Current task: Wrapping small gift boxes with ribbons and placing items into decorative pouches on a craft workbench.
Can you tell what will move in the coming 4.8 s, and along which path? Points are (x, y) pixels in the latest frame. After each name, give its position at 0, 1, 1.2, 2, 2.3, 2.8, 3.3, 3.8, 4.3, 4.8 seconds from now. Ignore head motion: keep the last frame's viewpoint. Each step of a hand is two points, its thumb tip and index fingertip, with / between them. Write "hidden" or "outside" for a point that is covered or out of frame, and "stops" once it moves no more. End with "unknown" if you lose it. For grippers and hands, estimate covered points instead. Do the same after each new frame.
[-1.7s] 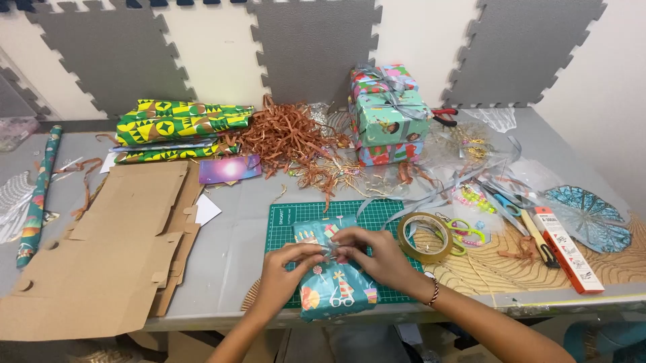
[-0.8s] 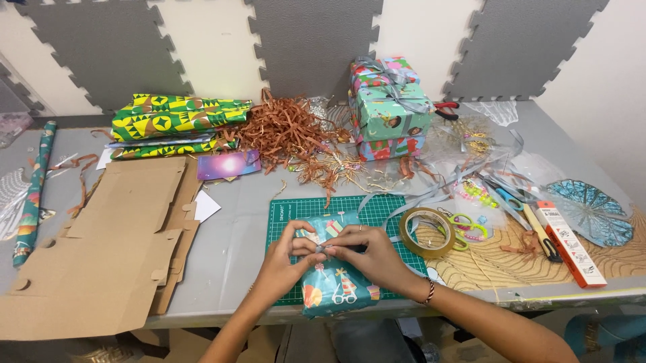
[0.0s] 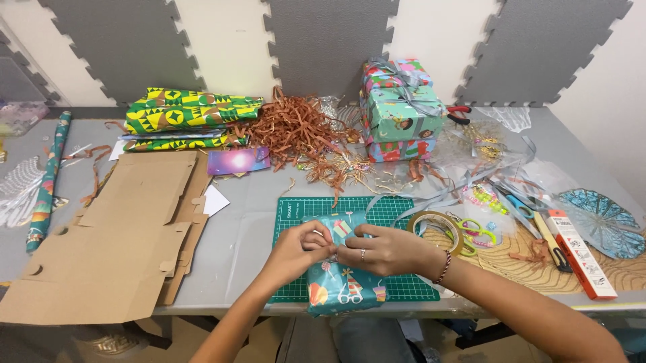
left hand: (333, 252)/(332, 242) (327, 248)/(335, 236) (327, 248)/(334, 237) (325, 240)/(325, 245) (321, 234)/(317, 242) (324, 233)/(319, 237) (291, 221)/(320, 226) (315, 269)/(325, 239) (347, 311)/(299, 253) (326, 310)/(310, 297)
right hand: (343, 258)/(343, 257) (348, 256)/(346, 254) (347, 259)/(346, 254) (367, 270)/(350, 263) (370, 283)/(355, 274) (370, 283)/(362, 273) (376, 274)/(365, 263) (393, 296)/(380, 257) (354, 319)/(381, 245) (361, 303)/(371, 253)

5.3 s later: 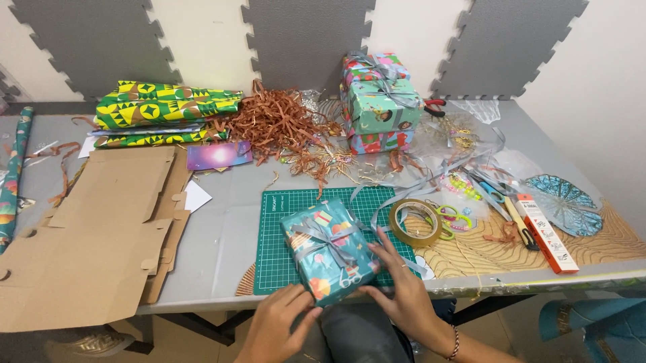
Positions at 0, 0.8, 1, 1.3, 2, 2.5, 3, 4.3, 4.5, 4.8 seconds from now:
teal wrapped gift box: (329, 252) (372, 96) (378, 46) (370, 44) (374, 51) stops
gray ribbon bow: (328, 241) (374, 70) (379, 25) (370, 25) (375, 33) stops
brown shredded paper strands: (311, 165) (311, 165) (311, 165) (311, 165) (311, 165) (311, 165) (311, 165) (311, 165) (309, 163) (307, 103)
left hand: (319, 307)/(310, 313) (260, 231)/(273, 252) (280, 239)/(286, 257) unknown
right hand: (360, 289)/(369, 245) (408, 113)/(409, 84) (391, 53)/(396, 30) (388, 48)/(385, 23) (395, 76)/(392, 47) (335, 248)/(329, 246) (334, 275)/(327, 269) (303, 126)/(310, 122) (293, 144)/(292, 130) (307, 94)/(307, 78)

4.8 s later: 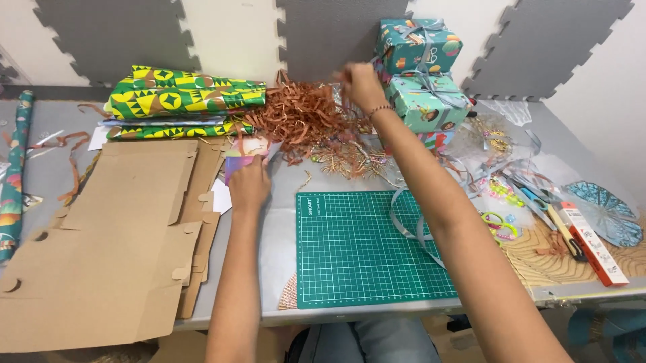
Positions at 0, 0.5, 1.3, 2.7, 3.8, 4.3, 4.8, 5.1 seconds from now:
brown shredded paper strands: (343, 101) (339, 112) (339, 112) (322, 117) (315, 116) stops
left hand: (265, 162)/(261, 163) (268, 165)/(265, 167) (271, 169)/(264, 168) (273, 173)/(264, 170) stops
right hand: (343, 92)/(342, 74) (323, 151)/(312, 148) (331, 161)/(327, 145) (332, 109)/(329, 102) (366, 143)/(365, 136) (350, 111)/(342, 93) (374, 167)/(373, 165) (392, 160)/(384, 158)

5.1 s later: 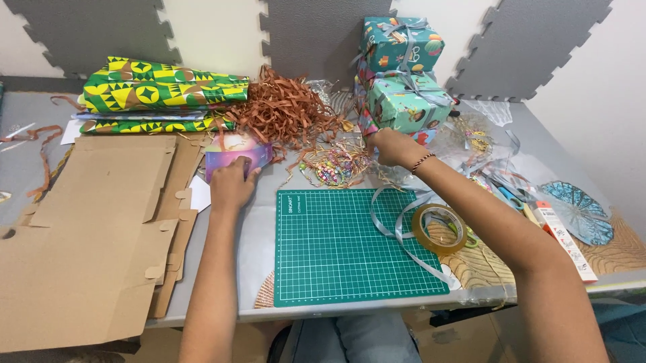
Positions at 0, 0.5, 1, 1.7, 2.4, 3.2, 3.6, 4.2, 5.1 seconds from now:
purple and pink card: (237, 160) (238, 160) (239, 160) (239, 159) (240, 159) (242, 159) (242, 160) (238, 162) (222, 126)
small clear plastic bag: (382, 169) (360, 160) (361, 159) (361, 154) (362, 159) (376, 167) (383, 171) hidden hidden
left hand: (259, 171)/(248, 164) (258, 172)/(248, 164) (258, 172)/(248, 164) (256, 173)/(248, 163) (258, 171)/(249, 163) (258, 172)/(250, 162) (258, 174)/(250, 163) (253, 176)/(246, 165) (208, 139)/(208, 138)
right hand: (376, 158)/(369, 155) (354, 163)/(355, 163) (352, 166)/(351, 158) (353, 133)/(347, 138) (349, 143)/(346, 129) (333, 176)/(341, 174) (344, 142)/(346, 147) (348, 128)/(347, 118) (366, 172)/(364, 161)

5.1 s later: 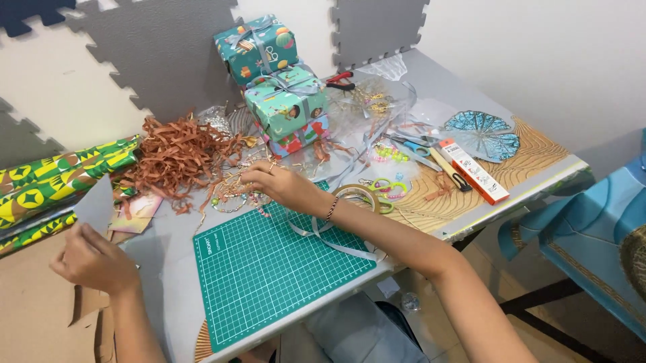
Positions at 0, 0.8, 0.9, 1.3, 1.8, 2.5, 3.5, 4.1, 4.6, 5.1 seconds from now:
purple and pink card: (96, 207) (226, 258) (226, 258) (226, 260) (226, 260) (226, 259) (228, 259) (228, 258) (239, 256) (240, 253)
neon green beaded keychain: (391, 154) (391, 154) (391, 154) (382, 152) (368, 103) (364, 141) (364, 156) (361, 158) (310, 187) (262, 219)
left hand: (82, 227)/(88, 224) (239, 277)/(244, 260) (236, 277)/(242, 260) (236, 279)/(245, 261) (238, 280)/(246, 261) (239, 279)/(248, 261) (240, 279)/(248, 260) (240, 278)/(249, 259) (242, 255)/(234, 231) (248, 232)/(227, 222)
right hand: (253, 190)/(244, 182) (247, 169)/(248, 169) (283, 163)/(279, 160) (388, 157)/(389, 155) (374, 103)/(380, 109) (370, 97)/(364, 94) (359, 138)/(358, 139) (365, 178)/(371, 178) (302, 147)/(296, 147) (243, 202)/(237, 202)

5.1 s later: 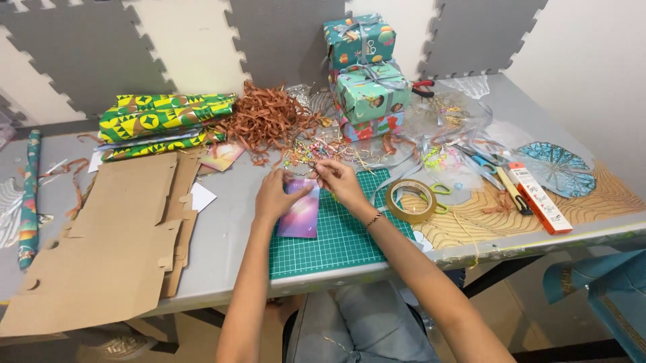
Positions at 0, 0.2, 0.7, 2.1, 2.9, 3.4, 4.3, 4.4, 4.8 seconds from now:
neon green beaded keychain: (327, 185) (325, 198) (325, 200) (322, 215) (324, 209) (324, 210) stops
left hand: (312, 192)/(295, 181) (317, 204)/(301, 179) (301, 169)/(300, 176) (298, 169)/(299, 170) (294, 187)/(283, 183) (293, 187)/(283, 183) (293, 170)/(285, 170) (294, 170)/(288, 171) (296, 168)/(291, 172)
right hand: (317, 165)/(311, 164) (311, 171)/(305, 169) (310, 176)/(304, 175) (313, 183)/(319, 190) (316, 170)/(328, 184) (319, 167)/(328, 184) (317, 176)/(321, 186) stops

